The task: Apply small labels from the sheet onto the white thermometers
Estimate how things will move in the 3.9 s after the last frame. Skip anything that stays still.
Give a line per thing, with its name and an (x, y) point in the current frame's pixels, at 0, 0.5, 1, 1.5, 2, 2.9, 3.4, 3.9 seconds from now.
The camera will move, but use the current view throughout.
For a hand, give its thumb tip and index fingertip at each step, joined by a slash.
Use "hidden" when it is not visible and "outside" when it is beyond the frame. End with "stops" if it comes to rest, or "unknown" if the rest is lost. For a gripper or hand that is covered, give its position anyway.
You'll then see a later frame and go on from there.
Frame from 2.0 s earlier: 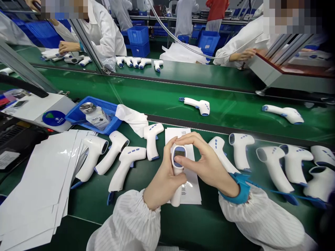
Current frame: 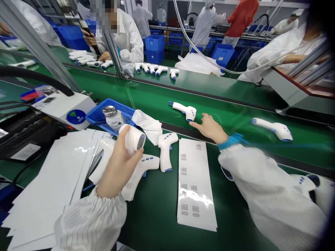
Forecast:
white and blue thermometer: (131, 142) (138, 132) (142, 136) stops
white and blue thermometer: (184, 110) (188, 103) (207, 145) (107, 167) (105, 181) (159, 213) (179, 210) (197, 208)
white and blue thermometer: (273, 128) (273, 128) (273, 128) (238, 138) (203, 149) (231, 233) (249, 226) (249, 226)
white label sheet: (195, 180) (195, 180) (195, 180) (195, 180) (195, 180) (195, 180) (195, 180) (204, 178)
left hand: (142, 146)/(128, 126) (151, 136)/(149, 124) (193, 146)/(186, 133) (115, 166)/(113, 167) (104, 180)/(104, 181) (170, 183)/(156, 159) unknown
right hand: (190, 124)/(200, 117) (190, 114)/(191, 110) (224, 117)/(232, 108) unknown

